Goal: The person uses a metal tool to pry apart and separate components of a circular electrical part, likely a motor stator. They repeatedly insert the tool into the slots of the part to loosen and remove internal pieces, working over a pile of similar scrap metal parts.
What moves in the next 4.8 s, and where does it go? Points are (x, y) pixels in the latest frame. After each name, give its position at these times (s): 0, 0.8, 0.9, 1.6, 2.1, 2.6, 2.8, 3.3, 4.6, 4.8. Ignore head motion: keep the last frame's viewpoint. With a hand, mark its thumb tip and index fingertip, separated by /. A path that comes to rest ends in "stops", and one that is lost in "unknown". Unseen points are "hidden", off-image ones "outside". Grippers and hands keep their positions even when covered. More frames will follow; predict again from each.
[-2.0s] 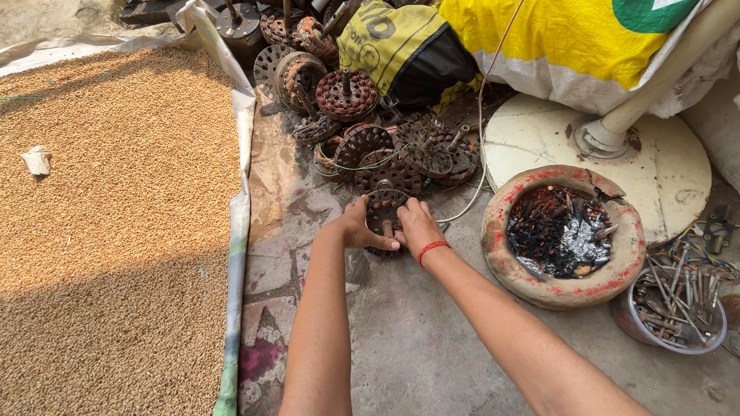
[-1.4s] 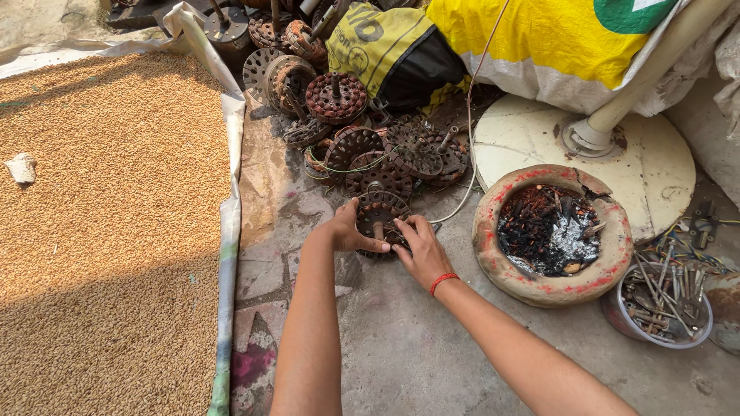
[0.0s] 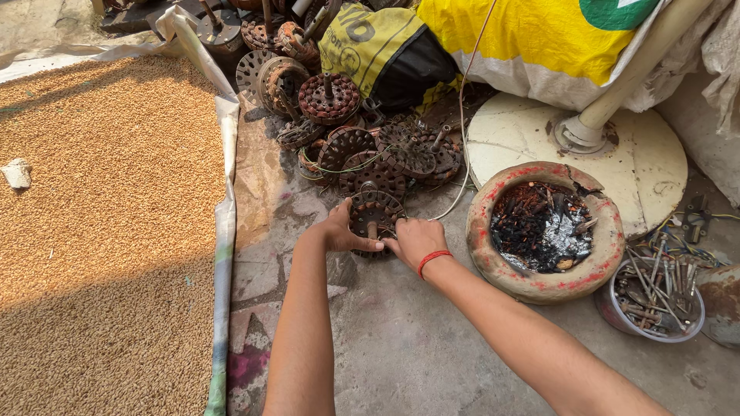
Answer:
flat metal prying tool: hidden (426, 229) (426, 229) (414, 249) (421, 224) (413, 232) (417, 205) (423, 207) (404, 243) (425, 197)
left hand: (380, 253)/(344, 200) (381, 252)/(346, 197) (382, 252)/(348, 198) (381, 252)/(349, 196) (381, 248)/(370, 224) stops
right hand: (386, 241)/(406, 235) (387, 234)/(390, 249) (389, 233)/(394, 249) (427, 249)/(427, 244) (430, 222)/(434, 236) (420, 235)/(421, 246) (426, 211)/(424, 220) (429, 217)/(433, 220) (411, 248)/(418, 255) (429, 205)/(427, 216)

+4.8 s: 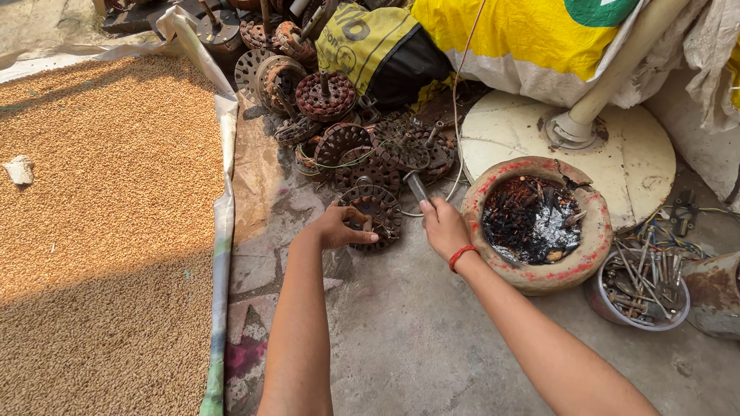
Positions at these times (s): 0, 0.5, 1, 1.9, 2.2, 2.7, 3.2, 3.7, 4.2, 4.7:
rusty slotted motor stator with shaft: (370, 217) (370, 218) (367, 218) (362, 216) stops
flat metal prying tool: (420, 193) (407, 224) (406, 259) (424, 210) (417, 207) (400, 214) (398, 217) (391, 215) (386, 219) (381, 212)
left hand: (376, 243)/(362, 221) (377, 243)/(363, 221) (374, 232)/(370, 204) (376, 212)/(375, 212) (367, 216)/(368, 209) (364, 223)/(367, 207) (364, 222)/(367, 206) (362, 222)/(366, 205) (362, 219)/(365, 205) (361, 228)/(361, 208)
right hand: (423, 201)/(422, 212) (411, 233)/(414, 245) (413, 261)/(422, 268) (433, 212)/(425, 227) (427, 208)/(418, 226) (410, 218)/(405, 235) (408, 225)/(405, 233) (398, 225)/(405, 233) (394, 225)/(404, 235) (386, 211)/(402, 215)

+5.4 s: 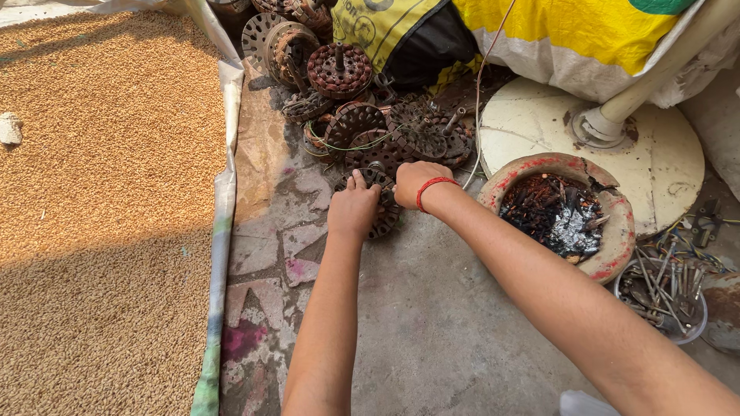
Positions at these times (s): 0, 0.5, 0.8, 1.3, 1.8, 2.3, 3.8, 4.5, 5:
flat metal prying tool: (391, 188) (406, 161) (407, 157) (415, 151) (437, 132) (415, 142) (400, 164) (405, 169) (413, 169)
left hand: (380, 209)/(371, 191) (380, 209)/(374, 191) (370, 202)/(372, 186) (360, 202)/(361, 206) (354, 218)/(353, 212) (369, 211)/(367, 213) (347, 197)/(348, 192) (350, 197)/(346, 188) (347, 197)/(328, 180)
right hand: (396, 191)/(411, 190) (412, 159)/(432, 155) (413, 153)/(436, 157) (423, 145)/(444, 154) (445, 131)/(458, 126) (427, 143)/(442, 138) (408, 164)/(425, 162) (414, 166)/(432, 168) (422, 167)/(439, 170)

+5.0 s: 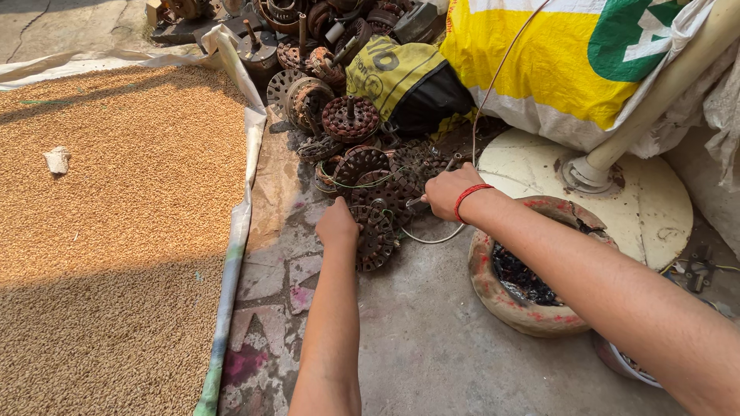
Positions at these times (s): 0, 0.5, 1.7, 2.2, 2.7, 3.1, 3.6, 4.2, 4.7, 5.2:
rusty slotted motor stator with shaft: (363, 237) (365, 236) (373, 238) (378, 241) stops
flat metal prying tool: (417, 202) (417, 202) (420, 206) (418, 206) (423, 209) (416, 210) (412, 216) (414, 218) (419, 215) (397, 216)
left hand: (358, 226)/(341, 211) (352, 223)/(345, 213) (362, 218)/(366, 215) (373, 229)/(376, 225) (378, 233)/(373, 218) (375, 232)/(375, 225) (373, 230)/(372, 226) (377, 233)/(377, 215) (370, 228)/(376, 217) (376, 230)/(376, 223)
right hand: (426, 201)/(441, 204) (425, 200)/(441, 201) (428, 206)/(446, 208) (426, 207)/(443, 211) (432, 209)/(450, 214) (424, 209)/(445, 214) (419, 215)/(439, 218) (422, 217)/(439, 222) (427, 215)/(443, 218) (406, 218)/(420, 220)

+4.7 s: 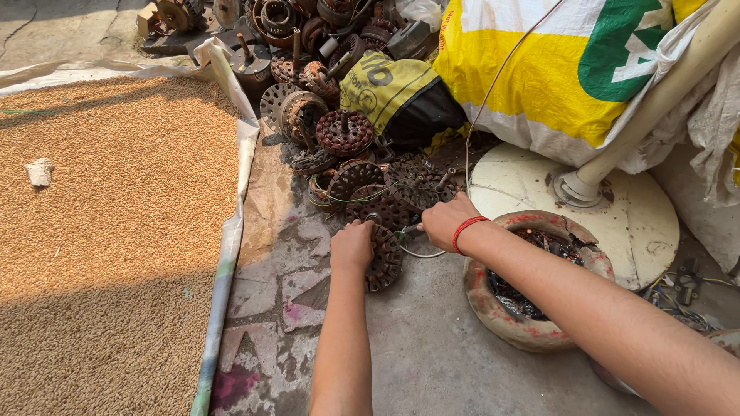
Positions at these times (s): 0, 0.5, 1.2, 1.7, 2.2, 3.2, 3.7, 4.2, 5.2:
flat metal prying tool: (414, 229) (392, 230) (390, 236) (392, 237) (387, 227) (393, 231) (405, 242) stops
right hand: (421, 229)/(438, 232) (400, 232)/(415, 234) (404, 246)/(413, 240) (405, 248)/(415, 244) (394, 233)/(407, 241) (403, 234)/(420, 241) (412, 242)/(428, 244) stops

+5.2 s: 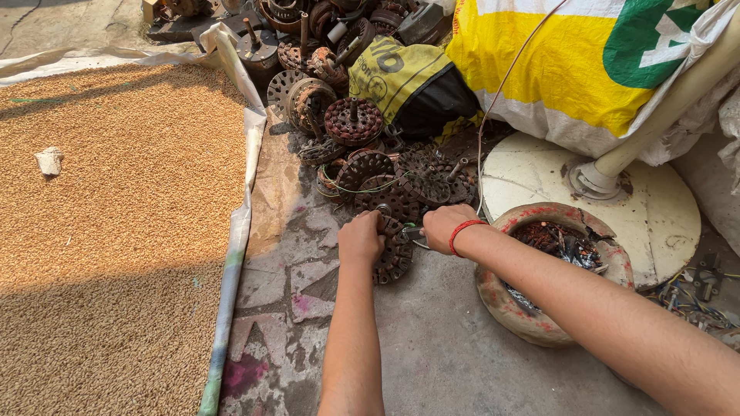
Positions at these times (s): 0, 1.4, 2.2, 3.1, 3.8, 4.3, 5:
rusty slotted motor stator with shaft: (380, 248) (381, 250) (380, 247) (381, 247) (381, 249) (380, 248) (395, 246)
flat metal prying tool: (415, 233) (417, 234) (416, 233) (415, 232) (416, 233) (413, 235) (429, 253)
left hand: (377, 237)/(377, 227) (379, 243)/(381, 239) (384, 259)/(388, 244) (376, 251)/(380, 230) (376, 252)/(381, 244) (380, 233)/(355, 212) (406, 246)/(374, 218)
right hand: (423, 235)/(439, 234) (425, 235)/(439, 235) (424, 235)/(436, 233) (424, 234)/(437, 234) (424, 234)/(438, 232) (422, 236)/(436, 236) (440, 251)/(445, 248)

